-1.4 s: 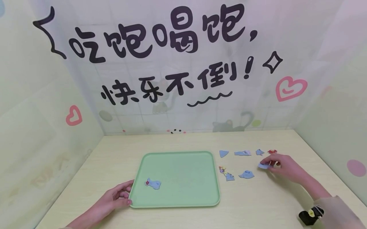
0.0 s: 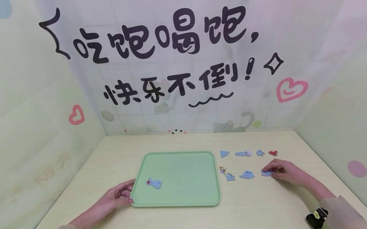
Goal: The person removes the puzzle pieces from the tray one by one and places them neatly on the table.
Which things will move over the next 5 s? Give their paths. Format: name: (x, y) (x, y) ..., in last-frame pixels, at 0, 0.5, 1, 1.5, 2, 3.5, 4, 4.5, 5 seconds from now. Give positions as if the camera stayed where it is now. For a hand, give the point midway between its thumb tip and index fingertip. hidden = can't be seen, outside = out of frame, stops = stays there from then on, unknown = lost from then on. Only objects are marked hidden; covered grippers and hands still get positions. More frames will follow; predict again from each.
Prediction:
right hand: (260, 172) (260, 171) (259, 171) (260, 172) (251, 166) (159, 163) (146, 178) (148, 183) (152, 182)

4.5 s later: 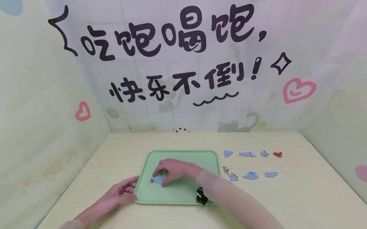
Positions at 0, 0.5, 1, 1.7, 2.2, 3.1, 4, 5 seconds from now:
blue puzzle piece with red spot: (158, 181) (160, 181) (170, 173) (193, 162) (221, 159) (276, 163) (288, 166) (292, 174)
right hand: (152, 181) (156, 180) (166, 173) (189, 162) (216, 159) (271, 164) (283, 167) (287, 175)

